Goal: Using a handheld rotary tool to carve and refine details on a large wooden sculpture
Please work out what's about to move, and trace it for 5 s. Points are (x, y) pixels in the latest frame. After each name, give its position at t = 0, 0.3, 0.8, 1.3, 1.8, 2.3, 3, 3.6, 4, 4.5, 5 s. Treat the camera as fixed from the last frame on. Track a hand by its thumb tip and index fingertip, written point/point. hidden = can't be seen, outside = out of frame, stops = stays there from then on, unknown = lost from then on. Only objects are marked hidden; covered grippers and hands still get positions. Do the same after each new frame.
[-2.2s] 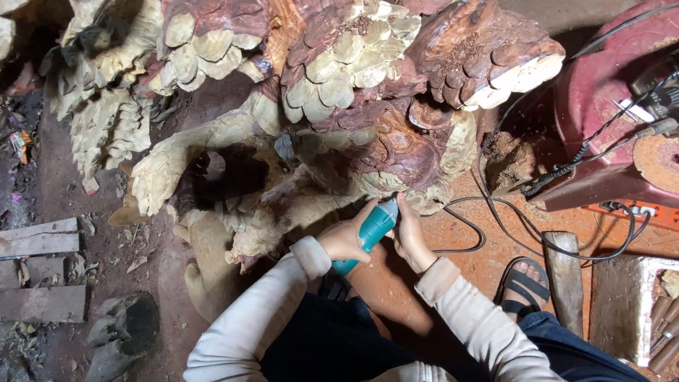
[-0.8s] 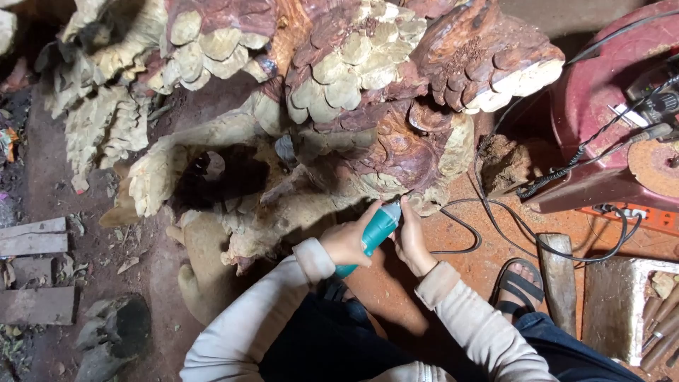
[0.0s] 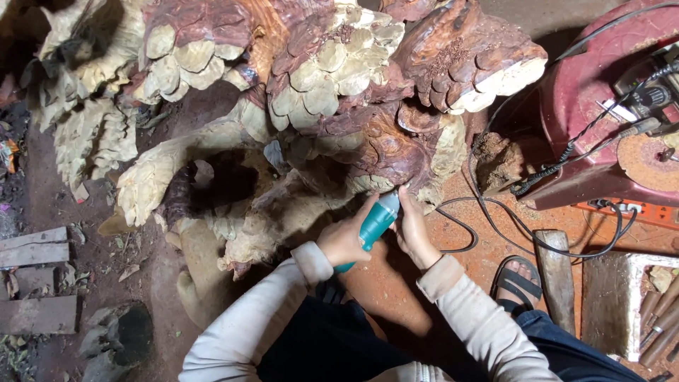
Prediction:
teal corded rotary tool: (376, 223) (389, 237) (406, 246) (366, 243) (366, 234) (358, 235) (348, 237) (339, 221) (350, 208) (357, 201) (364, 202)
left hand: (368, 258)/(375, 194) (385, 281)/(375, 211) (391, 263)/(382, 246) (368, 278)/(364, 225) (360, 267)/(356, 216) (350, 268)/(350, 218) (336, 266)/(340, 217) (334, 247)/(346, 201) (337, 233)/(353, 188) (346, 218)/(364, 177) (348, 224)/(365, 182)
right hand: (404, 190)/(392, 198) (422, 188)/(403, 197) (454, 201)/(425, 206) (393, 208)/(382, 217) (396, 191)/(386, 211) (389, 190)/(382, 209) (380, 195)/(370, 211) (375, 197)/(362, 203) (382, 192)/(363, 189) (394, 184)/(366, 181) (397, 183)/(377, 184)

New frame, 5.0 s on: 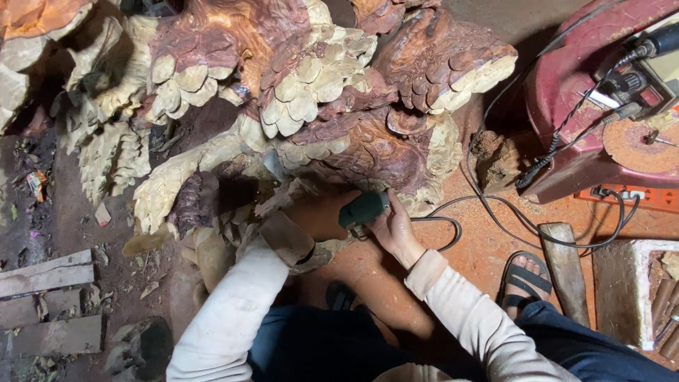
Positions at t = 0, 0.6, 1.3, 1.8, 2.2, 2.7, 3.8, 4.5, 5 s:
teal corded rotary tool: (362, 209) (357, 209) (367, 234) (361, 234) (352, 237) (344, 229) (358, 224) (403, 245) (472, 227)
left hand: (346, 230)/(361, 189) (342, 228)/(359, 188) (369, 266)/(363, 219) (355, 262)/(354, 215) (346, 264)/(346, 219) (337, 253)/(343, 207) (357, 254)/(359, 205) (413, 276)/(394, 236) (512, 228)/(514, 222)
right hand: (394, 189)/(374, 192) (387, 188)/(372, 184) (392, 200)/(379, 201) (389, 192)/(383, 208) (382, 198)/(377, 213) (378, 202)/(367, 209) (390, 196)/(375, 194) (418, 193)/(405, 206) (416, 218)/(435, 214)

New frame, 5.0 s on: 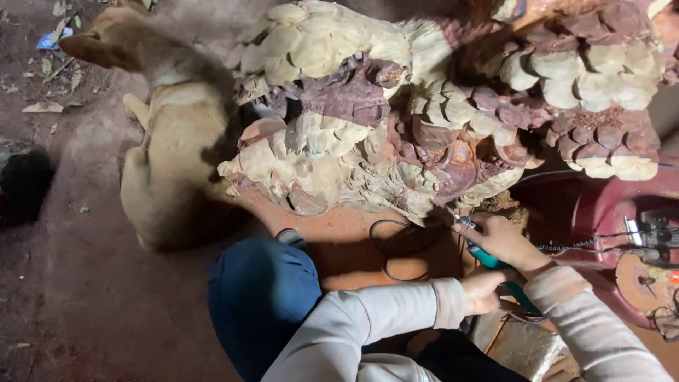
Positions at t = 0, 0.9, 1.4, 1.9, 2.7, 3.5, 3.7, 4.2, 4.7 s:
teal corded rotary tool: (492, 261) (498, 261) (496, 261) (494, 259) (442, 231) (443, 231) (440, 229) stops
left hand: (518, 279)/(523, 276) (536, 270)/(537, 261) (531, 270)/(535, 261) (528, 271)/(531, 264) (468, 272)/(459, 215) (472, 263)/(474, 210) (470, 263)/(471, 211) (461, 259)/(466, 209) (458, 258)/(462, 208)
right hand: (458, 227)/(467, 232) (458, 230)/(468, 227) (458, 231)/(463, 225) (457, 231)/(462, 227) (480, 199)/(460, 208) (466, 204)/(449, 211) stops

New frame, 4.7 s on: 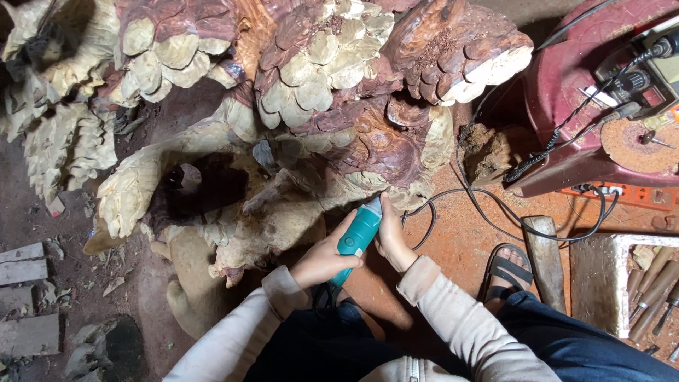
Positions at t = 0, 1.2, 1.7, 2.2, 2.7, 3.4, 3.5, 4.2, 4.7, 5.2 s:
teal corded rotary tool: (359, 233) (348, 236) (341, 231) (339, 218) (345, 216) (353, 222) (355, 222) (361, 227) stops
left hand: (365, 264)/(358, 210) (357, 265)/(351, 211) (347, 262)/(353, 207) (339, 244)/(350, 190) (339, 243)/(352, 192) (349, 248)/(368, 205) (349, 249)/(364, 201) (366, 256)/(365, 203) (364, 257)/(363, 204) (357, 253)/(361, 202)
right hand: (387, 191)/(377, 208) (376, 196)/(368, 211) (373, 200)/(360, 205) (369, 196)/(357, 193) (375, 193)/(364, 187) (380, 193)/(366, 190) (381, 194)/(367, 192) (385, 196)/(370, 194) (384, 195)/(369, 194) (389, 192)/(375, 197)

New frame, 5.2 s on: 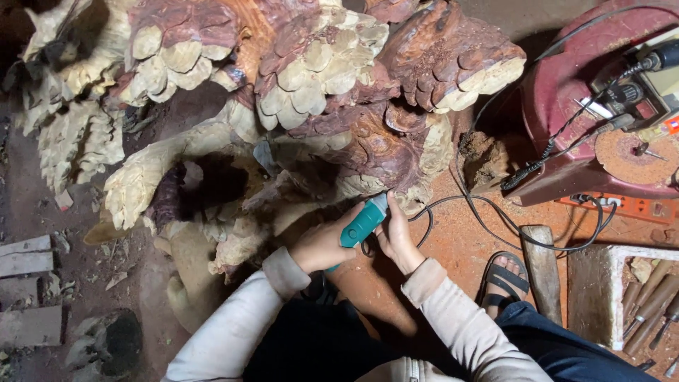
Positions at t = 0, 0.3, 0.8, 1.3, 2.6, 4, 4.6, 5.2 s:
teal corded rotary tool: (363, 223) (364, 224) (373, 226) (373, 226) (380, 225) (390, 229) (380, 228) (400, 228)
left hand: (357, 251)/(362, 201) (356, 256)/(362, 204) (366, 259)/(367, 210) (367, 258)/(368, 208) (377, 258)/(373, 207) (396, 257)/(383, 205) (383, 263)/(370, 209) (421, 247)/(395, 212)
right hand: (390, 193)/(377, 198) (395, 191)/(380, 198) (393, 185)/(380, 196) (395, 185)/(381, 195) (402, 183)/(390, 194) (405, 178)/(397, 192) (401, 184)/(393, 202) (396, 185)/(402, 196)

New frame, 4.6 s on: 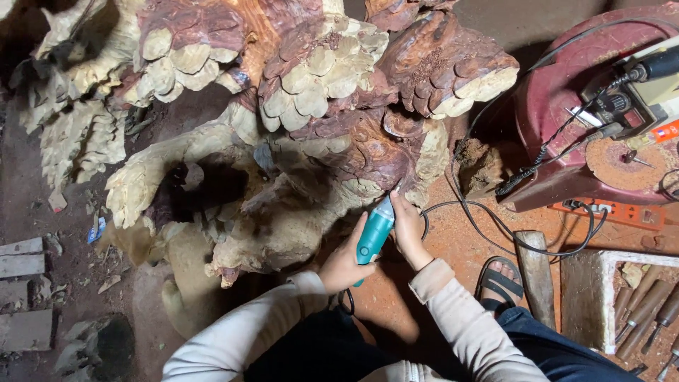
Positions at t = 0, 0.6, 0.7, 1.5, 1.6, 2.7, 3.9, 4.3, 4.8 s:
teal corded rotary tool: (375, 233) (394, 234) (392, 233) (395, 233) (394, 234) (403, 233) (409, 232) (412, 232) (414, 229)
left hand: (377, 267)/(365, 214) (414, 253)/(389, 218) (413, 252)/(388, 218) (413, 253)/(391, 218) (412, 254)/(390, 218) (423, 252)/(397, 218) (435, 246)/(403, 219) (439, 245)/(408, 219) (439, 246)/(411, 219)
right hand: (395, 191)/(388, 208) (390, 191)/(396, 202) (388, 192)/(396, 204) (397, 189)/(400, 202) (395, 190)/(399, 203) (396, 184)/(399, 197) (386, 183)/(397, 197) (388, 180)/(401, 198) (396, 178)/(410, 199)

